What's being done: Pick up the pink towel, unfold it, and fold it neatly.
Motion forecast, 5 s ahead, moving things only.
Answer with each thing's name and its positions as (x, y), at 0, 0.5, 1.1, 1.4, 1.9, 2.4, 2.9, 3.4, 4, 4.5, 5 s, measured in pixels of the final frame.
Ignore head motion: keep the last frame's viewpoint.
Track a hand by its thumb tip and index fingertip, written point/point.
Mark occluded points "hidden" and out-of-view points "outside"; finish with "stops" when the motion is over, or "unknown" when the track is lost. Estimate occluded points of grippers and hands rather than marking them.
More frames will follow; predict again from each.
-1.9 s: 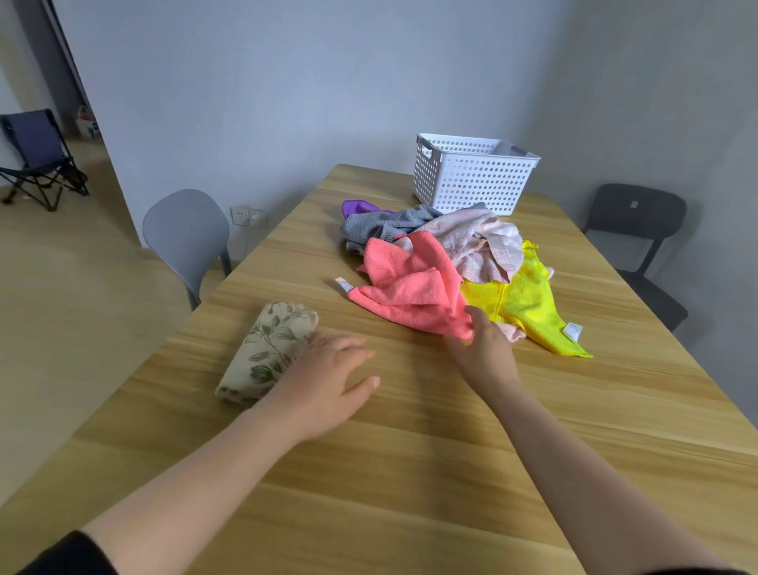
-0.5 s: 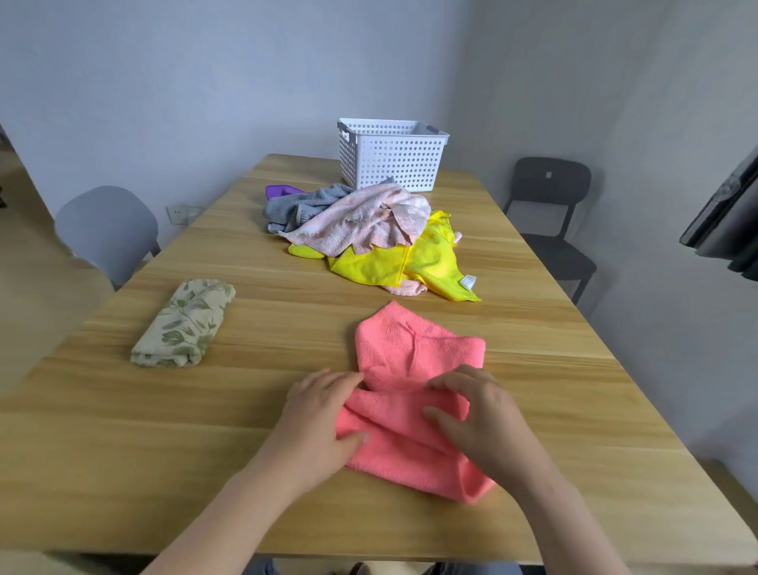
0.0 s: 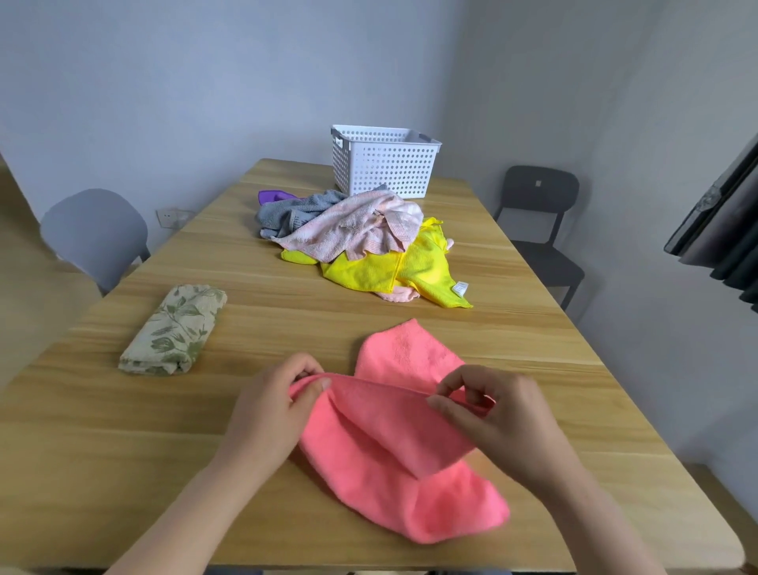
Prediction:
coral pink towel: (397, 433) (405, 414) (401, 413) (385, 441) (381, 442) (387, 440) (392, 468) (388, 476) (389, 484) (392, 480) (374, 440)
left hand: (325, 383)/(324, 389) (301, 375)/(292, 383) (312, 362)/(319, 374) (313, 380)/(320, 388) (320, 391)/(331, 385) (318, 392)/(331, 388) (359, 407)/(365, 394) (362, 410)/(372, 402) (351, 412)/(363, 405) (365, 417)/(375, 412) (338, 343)/(337, 350)
right hand: (428, 404)/(443, 408) (489, 347)/(499, 364) (459, 345)/(444, 324) (437, 422)/(407, 380) (415, 420)/(393, 372) (410, 379)/(416, 387) (377, 383)/(390, 380) (375, 380)/(390, 395) (372, 403)/(372, 394) (378, 400)/(380, 411) (401, 381)/(436, 396)

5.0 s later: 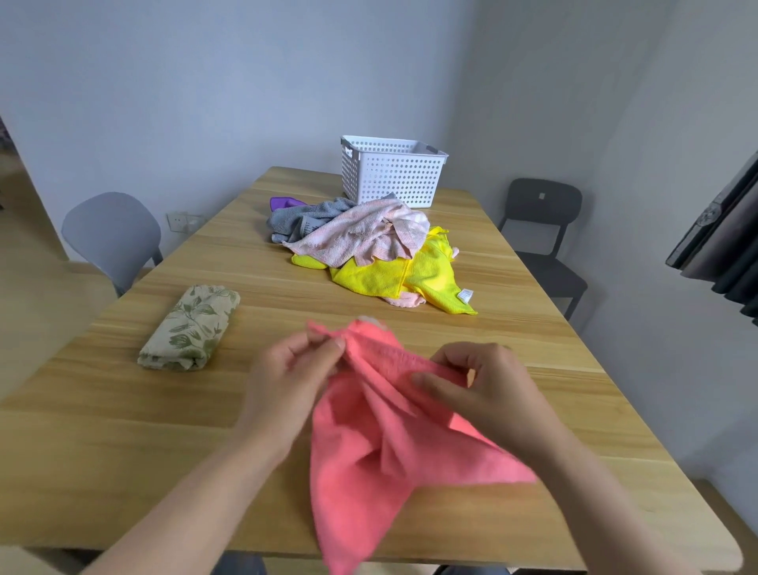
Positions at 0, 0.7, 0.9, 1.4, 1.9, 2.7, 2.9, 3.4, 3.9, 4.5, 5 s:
coral pink towel: (385, 433) (448, 207) (436, 222) (384, 330) (410, 357) (422, 377) (427, 385) (427, 399) (439, 392) (470, 392) (477, 396)
left hand: (352, 340)/(351, 348) (343, 74)/(343, 100) (331, 64)/(348, 84) (340, 163)/(349, 175) (393, 228)/(400, 235) (418, 258)/(425, 265) (443, 277)/(449, 282) (469, 306)/(458, 304) (400, 366)/(404, 356) (390, 382)/(384, 387) (359, 375)/(354, 391)
right hand: (411, 378)/(444, 393) (553, 84)/(558, 82) (537, 106)/(555, 68) (508, 225)/(538, 272) (505, 313)/(521, 316) (524, 344)/(528, 342) (492, 327)/(497, 289) (475, 316)/(473, 316) (501, 291)/(502, 303) (529, 269)/(526, 285) (559, 267)/(551, 282)

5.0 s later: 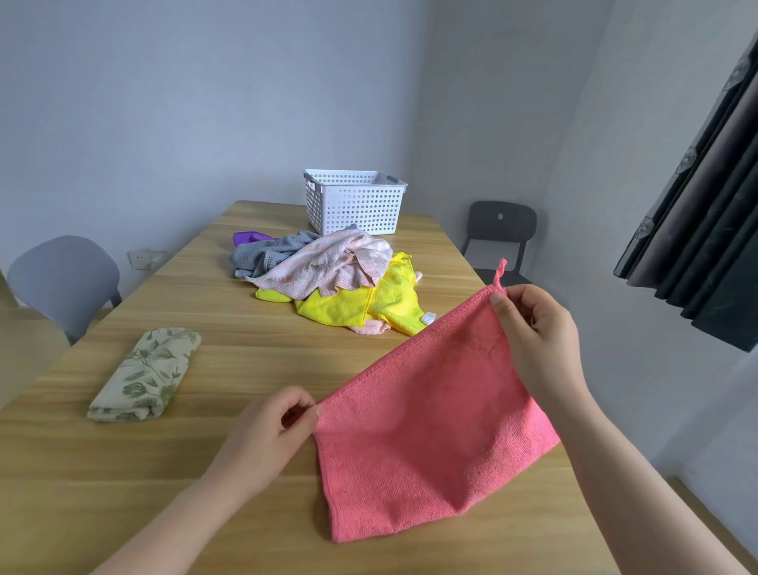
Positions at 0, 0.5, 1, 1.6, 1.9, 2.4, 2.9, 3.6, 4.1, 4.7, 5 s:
coral pink towel: (432, 421) (432, 413) (403, 396) (400, 460) (397, 460) (417, 464) (395, 464) (380, 465) (366, 464) (371, 465) (374, 465)
left hand: (320, 409)/(315, 426) (309, 393)/(313, 390) (277, 322)/(284, 324) (329, 389)/(329, 383) (380, 445)/(361, 425) (419, 474)/(391, 411) (336, 421)/(352, 417) (363, 431)/(357, 431) (320, 428)/(315, 445) (323, 426)/(324, 448) (337, 446)/(327, 395)
right hand: (497, 292)/(492, 306) (522, 293)/(512, 307) (522, 312)/(513, 328) (486, 398)/(498, 388) (487, 429)/(493, 438) (510, 435)/(513, 439) (433, 399)/(429, 395) (433, 431)/(419, 423) (413, 446)/(414, 437) (420, 466)/(427, 434) (416, 463)/(419, 418)

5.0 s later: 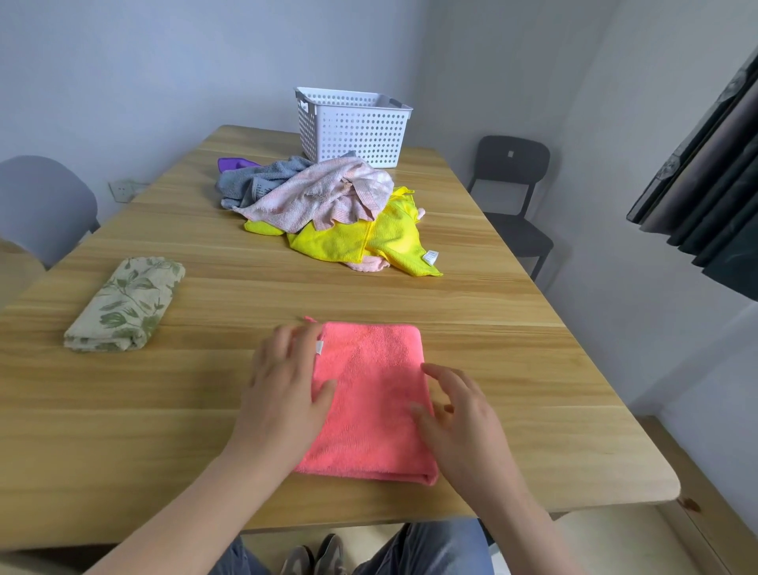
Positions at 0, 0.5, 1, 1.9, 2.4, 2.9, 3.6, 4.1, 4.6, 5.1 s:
coral pink towel: (370, 401) (370, 400) (373, 407) (381, 270) (357, 374) (371, 365) (366, 363) (377, 370) (247, 348) (244, 304)
left hand: (332, 381)/(321, 330) (360, 391)/(327, 342) (347, 368)/(306, 376) (335, 292)/(306, 264) (323, 375)/(298, 330) (328, 353)/(303, 319) (316, 347)/(312, 328) (387, 340)/(375, 308) (220, 320)/(203, 343) (208, 280)/(193, 276)
right hand: (413, 400)/(418, 356) (400, 430)/(408, 372) (417, 386)/(432, 407) (438, 287)/(430, 312) (401, 383)/(410, 362) (430, 339)/(430, 365) (421, 330)/(425, 345) (439, 354)/(453, 345) (409, 351)/(412, 343) (392, 352)/(393, 341)

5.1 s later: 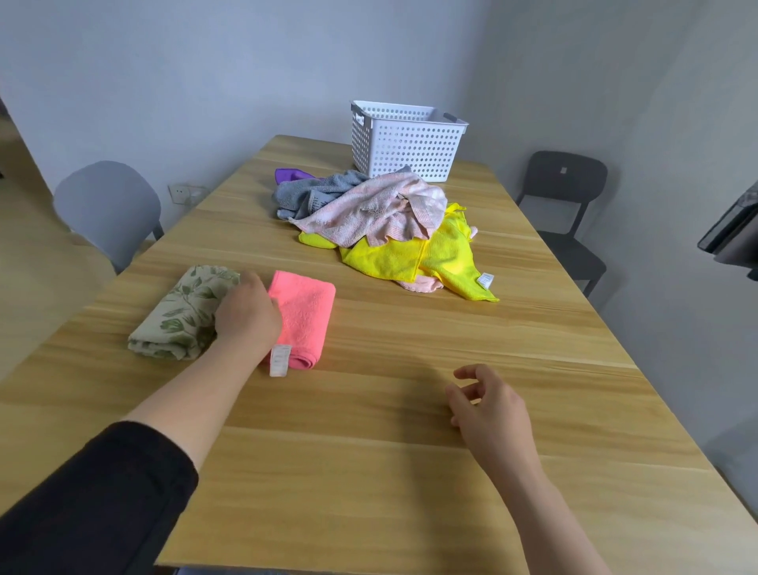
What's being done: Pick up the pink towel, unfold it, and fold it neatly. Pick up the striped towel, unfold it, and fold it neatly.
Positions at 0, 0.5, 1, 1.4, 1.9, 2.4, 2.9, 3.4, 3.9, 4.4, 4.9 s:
pale pink striped towel: (380, 209) (380, 209) (380, 209) (388, 205) (420, 202) (507, 400) (529, 463) (513, 440) (489, 413) (465, 451) (448, 475)
left hand: (268, 294)/(253, 289) (355, 307)/(350, 294) (383, 249)/(374, 239) (386, 222)/(365, 196) (393, 175)/(392, 176) (444, 308)/(426, 327) (518, 367)/(506, 356) (471, 329)/(455, 345) (407, 271)/(412, 275) (446, 347)/(460, 348) (409, 398)/(402, 414)
right hand: (451, 385)/(452, 373) (459, 339)/(458, 340) (439, 249)/(443, 246) (418, 219)/(426, 212) (476, 158)/(468, 175) (572, 262)/(562, 295) (570, 325)/(550, 348) (565, 364)/(572, 364) (593, 369)/(595, 378) (543, 407)/(528, 376) (465, 455)/(429, 404)

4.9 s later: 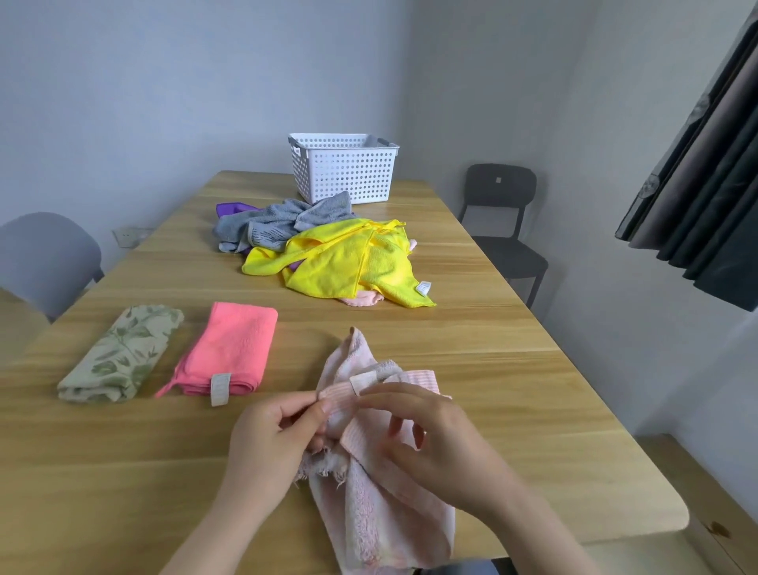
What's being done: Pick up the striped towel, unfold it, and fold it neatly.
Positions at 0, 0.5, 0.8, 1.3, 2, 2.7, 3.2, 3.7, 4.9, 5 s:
pale pink striped towel: (377, 468) (377, 465) (377, 474) (374, 468) (395, 278) (362, 198) (430, 259) (419, 201) (441, 95) (445, 87)
left hand: (335, 403)/(331, 419) (341, 425)/(355, 417) (362, 431)/(378, 423) (359, 410)/(366, 408) (321, 124)/(328, 132) outside (360, 89)/(370, 84) (349, 10)/(361, 17) outside outside
right hand: (391, 447)/(352, 405) (379, 418)/(392, 425) (380, 418)/(384, 421) (388, 407)/(404, 414) (501, 143)/(507, 149) outside/(569, 16) (531, 115)/(561, 139) (524, 38)/(533, 47) outside outside/(564, 3)

